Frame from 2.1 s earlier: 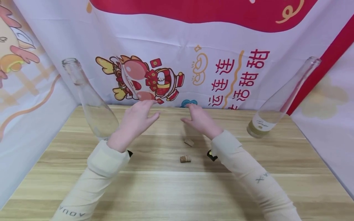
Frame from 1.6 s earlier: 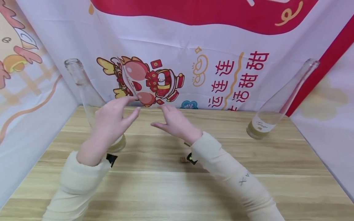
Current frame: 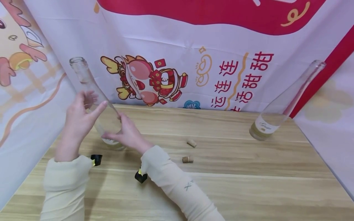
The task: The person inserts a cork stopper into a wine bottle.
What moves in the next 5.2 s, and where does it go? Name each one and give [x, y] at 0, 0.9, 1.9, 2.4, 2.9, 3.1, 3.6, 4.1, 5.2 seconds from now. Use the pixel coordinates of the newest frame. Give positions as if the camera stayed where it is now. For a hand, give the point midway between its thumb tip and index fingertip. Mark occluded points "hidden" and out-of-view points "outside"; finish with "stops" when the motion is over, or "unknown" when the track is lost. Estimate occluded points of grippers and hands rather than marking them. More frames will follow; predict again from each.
clear glass wine bottle: [101, 112] [108, 114] [150, 126] [163, 130] [164, 132] [165, 132] [165, 132] hidden [164, 132]
tan cork stopper: [188, 160] [188, 160] [188, 160] [188, 160] [188, 160] [188, 160] [188, 160] [187, 159] [189, 135]
left hand: [98, 97] [111, 101] [153, 117] [167, 124] stops
right hand: [106, 123] [116, 128] [150, 141] [161, 149] [163, 150] [168, 149] [184, 152] [184, 159] [186, 136]

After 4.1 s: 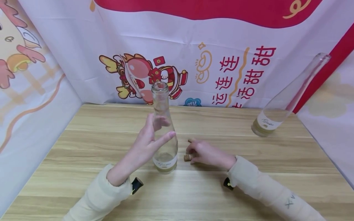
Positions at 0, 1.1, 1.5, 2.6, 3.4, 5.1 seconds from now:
tan cork stopper: [189, 158] [189, 134] [190, 120] [184, 81] [168, 63] hidden
right hand: [186, 157] [187, 135] [186, 121] [180, 80] [162, 61] unknown

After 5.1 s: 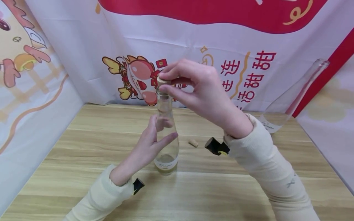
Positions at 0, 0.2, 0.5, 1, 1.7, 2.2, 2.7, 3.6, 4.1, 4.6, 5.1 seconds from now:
clear glass wine bottle: [166, 133] [166, 132] [165, 133] [165, 133] [166, 132] [166, 132] [165, 132] [155, 115] [138, 101] [128, 97] [124, 100]
tan cork stopper: hidden [164, 83] [163, 82] [164, 83] [164, 83] [164, 83] [163, 82] [151, 61] [126, 42] [117, 42] [112, 47]
left hand: [169, 126] [169, 126] [169, 126] [169, 126] [169, 126] [169, 125] [169, 126] [160, 109] [142, 92] [131, 85] [126, 86]

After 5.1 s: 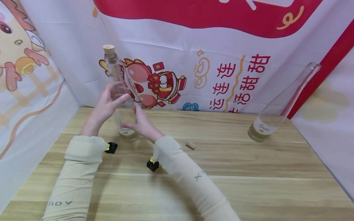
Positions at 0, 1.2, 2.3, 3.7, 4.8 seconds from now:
clear glass wine bottle: [279, 107] [279, 107] [279, 107] [279, 107] [269, 109]
tan cork stopper: [109, 50] [102, 51] stops
left hand: [124, 89] [108, 79] [188, 106] [244, 116] [251, 119]
right hand: [124, 112] [146, 122] [210, 120] [292, 90] [272, 93]

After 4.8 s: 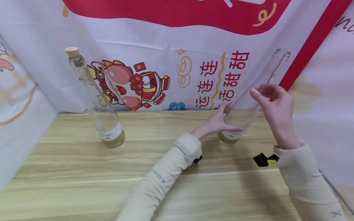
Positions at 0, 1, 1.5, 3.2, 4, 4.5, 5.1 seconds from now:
clear glass wine bottle: [248, 104] [216, 116] [194, 142] [187, 153] stops
tan cork stopper: hidden hidden hidden hidden hidden [179, 135] [186, 114]
left hand: [234, 115] [206, 133] [189, 154] [182, 164] stops
right hand: [251, 88] [213, 106] [192, 131] [175, 131] unknown

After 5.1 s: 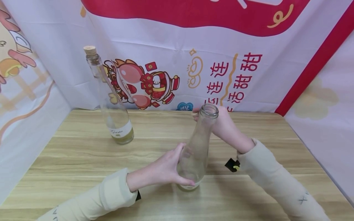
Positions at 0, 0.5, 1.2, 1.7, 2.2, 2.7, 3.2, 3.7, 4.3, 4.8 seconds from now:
clear glass wine bottle: [196, 153] [196, 153] [196, 153] [196, 153] [196, 153] [196, 153] [196, 153] [195, 153] [197, 153] [226, 136]
tan cork stopper: [196, 115] [208, 98] [218, 92] [212, 101] [211, 105] [211, 105] [211, 104] [211, 104] [212, 104] [258, 75]
right hand: [191, 116] [204, 99] [217, 92] [210, 104] [208, 108] [210, 107] [208, 128] [196, 145] [190, 151] [219, 129]

